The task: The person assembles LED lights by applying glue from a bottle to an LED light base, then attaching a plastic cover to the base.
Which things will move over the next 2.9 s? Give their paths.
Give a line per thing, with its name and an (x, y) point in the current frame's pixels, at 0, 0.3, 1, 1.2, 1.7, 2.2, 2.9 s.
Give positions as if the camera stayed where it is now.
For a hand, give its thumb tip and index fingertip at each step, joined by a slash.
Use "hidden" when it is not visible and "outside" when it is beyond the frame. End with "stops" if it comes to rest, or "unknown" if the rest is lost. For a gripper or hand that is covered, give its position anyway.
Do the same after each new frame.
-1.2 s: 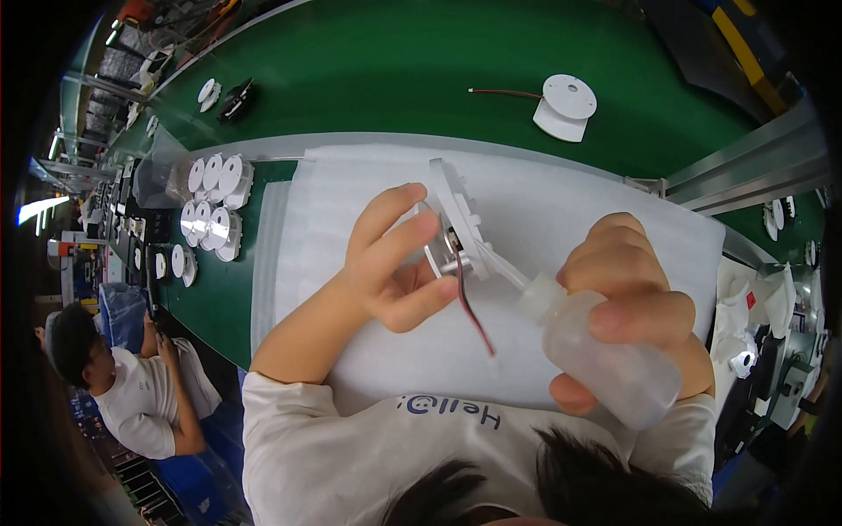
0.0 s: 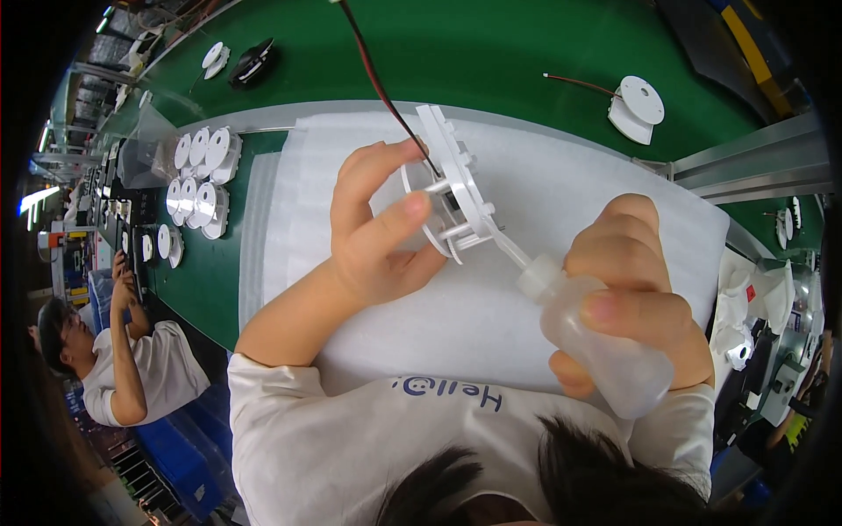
translucent glue bottle: (595, 337) (584, 352) (582, 336) (579, 332) (573, 146) (584, 140) (522, 120)
white LED light base with wire: (445, 187) (432, 178) (427, 178) (418, 174) (450, 51) (478, 62) (478, 62)
white LED light base with wire: (216, 59) (216, 59) (216, 59) (216, 59) (216, 59) (274, 36) (252, 30)
left hand: (452, 225)/(426, 187) (458, 245)/(388, 140) (399, 231)/(392, 146) (368, 215)/(387, 135) (474, 53)/(427, 27) (288, 22)/(258, 35) (261, 32)/(259, 28)
right hand: (535, 357)/(581, 302) (529, 374)/(580, 333) (529, 346)/(575, 308) (528, 353)/(580, 308) (592, 123)/(544, 131) (603, 122)/(584, 126) (523, 103)/(494, 117)

